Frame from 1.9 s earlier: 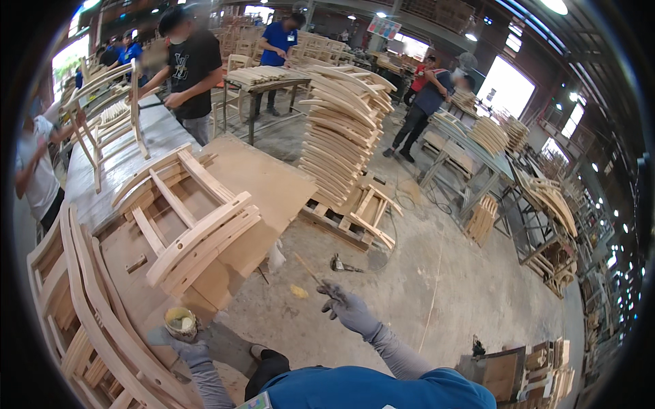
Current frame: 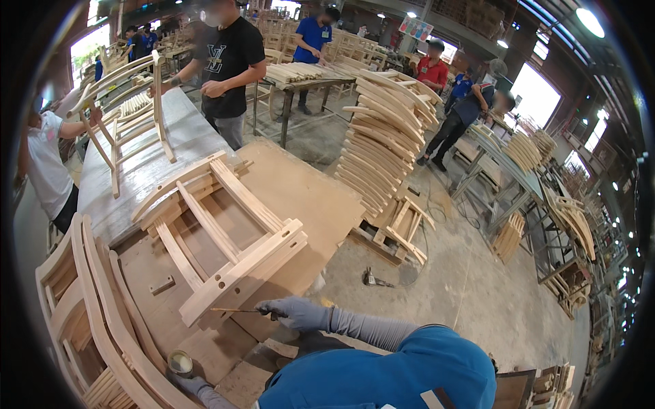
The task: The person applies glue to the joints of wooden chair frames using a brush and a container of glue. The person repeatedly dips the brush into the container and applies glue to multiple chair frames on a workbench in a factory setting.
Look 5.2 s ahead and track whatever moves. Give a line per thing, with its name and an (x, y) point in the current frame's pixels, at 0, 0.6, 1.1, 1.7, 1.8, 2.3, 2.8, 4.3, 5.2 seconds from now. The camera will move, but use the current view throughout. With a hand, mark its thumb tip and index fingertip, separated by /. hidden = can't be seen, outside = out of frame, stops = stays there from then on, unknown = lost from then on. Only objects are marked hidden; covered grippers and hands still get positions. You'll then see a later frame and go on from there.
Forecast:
thin glue brush: (244, 311) (239, 310) (231, 322) (233, 328) (232, 329) (227, 337) (219, 353) (208, 345) (208, 345)
left hand: (172, 368)/(164, 364) (197, 370)/(189, 376) (221, 371)/(202, 375) (222, 369)/(201, 372) (223, 369)/(203, 373) (227, 369)/(203, 372) (229, 372)/(209, 372) (264, 321)/(251, 321) (268, 316)/(248, 314)
right hand: (280, 317)/(259, 306) (275, 315)/(257, 306) (270, 326)/(248, 317) (269, 331)/(246, 322) (269, 333)/(246, 325) (260, 339)/(240, 331) (245, 349)/(233, 345) (342, 267)/(340, 260) (329, 239)/(335, 216)

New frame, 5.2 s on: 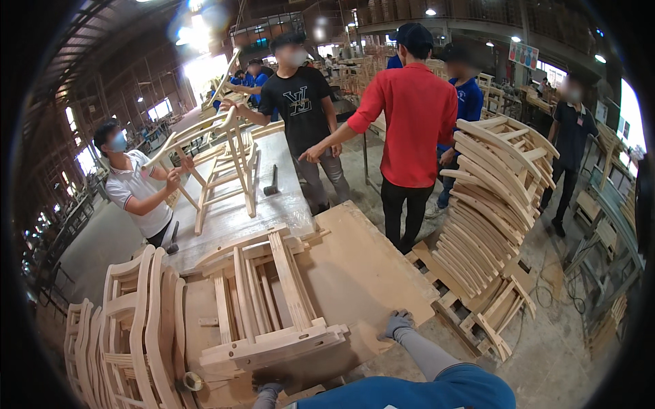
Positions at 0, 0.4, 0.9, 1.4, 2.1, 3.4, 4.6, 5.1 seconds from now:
left hand: (288, 383)/(274, 373) (290, 375)/(275, 368) (286, 371)/(262, 365) (278, 367)/(255, 367) (270, 363)/(250, 368) (270, 365)/(253, 371) (278, 372)/(251, 368) (282, 374)/(252, 370)

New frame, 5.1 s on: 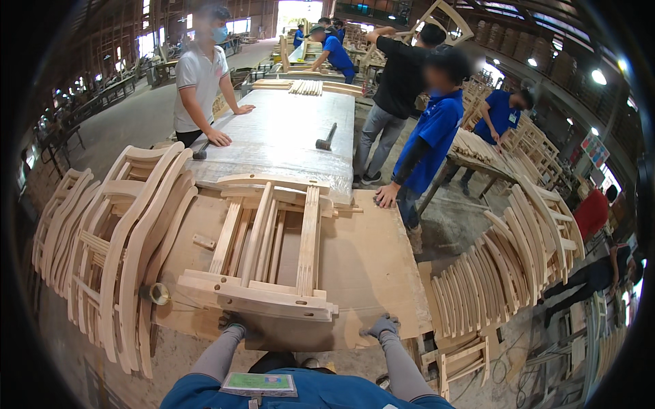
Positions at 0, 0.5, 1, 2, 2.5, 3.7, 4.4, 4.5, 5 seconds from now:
left hand: (252, 323)/(225, 307) (250, 319)/(225, 305) (245, 319)/(224, 304) (263, 333)/(249, 312) (308, 333)/(287, 302) (397, 327)/(397, 310) (380, 331)/(377, 317) (387, 333)/(377, 319) (503, 233)/(497, 223)
right hand: (361, 333)/(389, 313) (363, 333)/(390, 312) (362, 333)/(390, 313) outside outside (450, 406)/outside (570, 307)/(569, 308) (581, 276)/(578, 277) (570, 231)/(572, 239)

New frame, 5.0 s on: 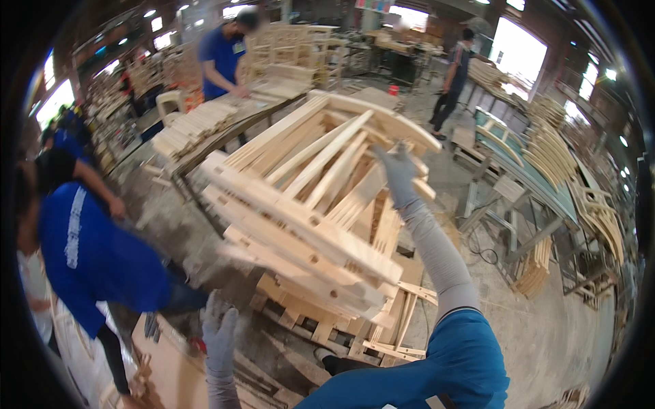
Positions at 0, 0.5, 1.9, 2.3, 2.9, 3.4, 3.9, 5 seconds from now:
pair of wooden chair frames: (324, 164) (320, 159) (320, 129) (187, 279) outside outside outside outside
left hand: (233, 314)/(219, 295) (241, 199)/(253, 191) (273, 235)/(240, 201) (204, 380)/(184, 343) unknown
right hand: (372, 151)/(391, 146) (342, 120)/(338, 125) (369, 79)/(361, 79) (88, 209)/(108, 128) unknown

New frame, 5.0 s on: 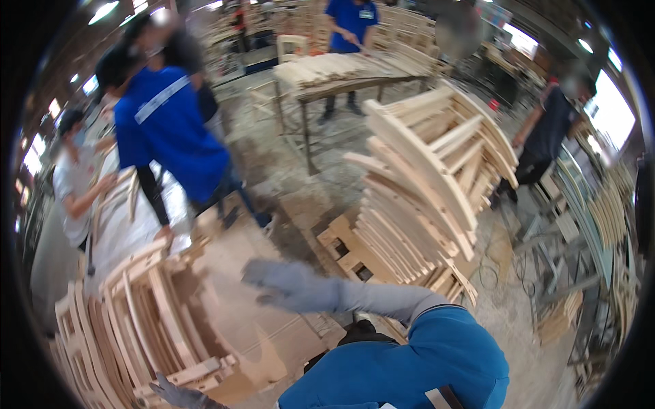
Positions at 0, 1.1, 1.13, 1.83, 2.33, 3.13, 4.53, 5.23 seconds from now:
wooden chair frame: (450, 143) (452, 140) (452, 139) (329, 197) (156, 338) (139, 317) (121, 319) (121, 319)
wooden chair frame: hidden hidden hidden hidden (359, 264) (359, 264) (464, 149) (458, 149)
left hand: (158, 377)/(152, 374) (238, 335)/(213, 334) (234, 335)/(209, 333) (225, 357)/(180, 333) outside (131, 381)/(119, 394) (189, 319)/(162, 325) (205, 313)/(187, 313)
right hand: (263, 304)/(246, 280) (450, 121)/(444, 121) (453, 121)/(447, 121) (323, 203)/(317, 182) (136, 347)/(136, 335) (134, 334)/(134, 316) (451, 141)/(449, 146) (449, 144)/(470, 154)

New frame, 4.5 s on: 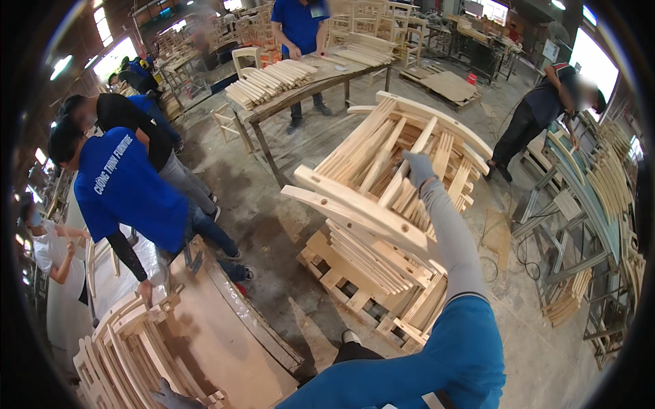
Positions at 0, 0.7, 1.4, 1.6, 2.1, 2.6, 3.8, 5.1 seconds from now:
wooden chair frame: (406, 166) (406, 159) (419, 166) (420, 170) (425, 161) (414, 195) (203, 259) (123, 406)
wooden chair frame: hidden hidden hidden hidden hidden (357, 202) (445, 181) (157, 352)
left hand: (166, 378)/(151, 382) (180, 370)/(170, 369) (200, 385)/(187, 379) (194, 388)/(184, 385) (194, 382)/(182, 373) (242, 344)/(230, 327) (206, 332)/(205, 325) outside
right hand: (401, 147)/(401, 152) (401, 150)/(434, 152) (411, 167)/(441, 165) (413, 166)/(420, 168) (425, 154)/(426, 152) (416, 197)/(422, 187) (453, 207)/(446, 203) (130, 373)/(133, 373)

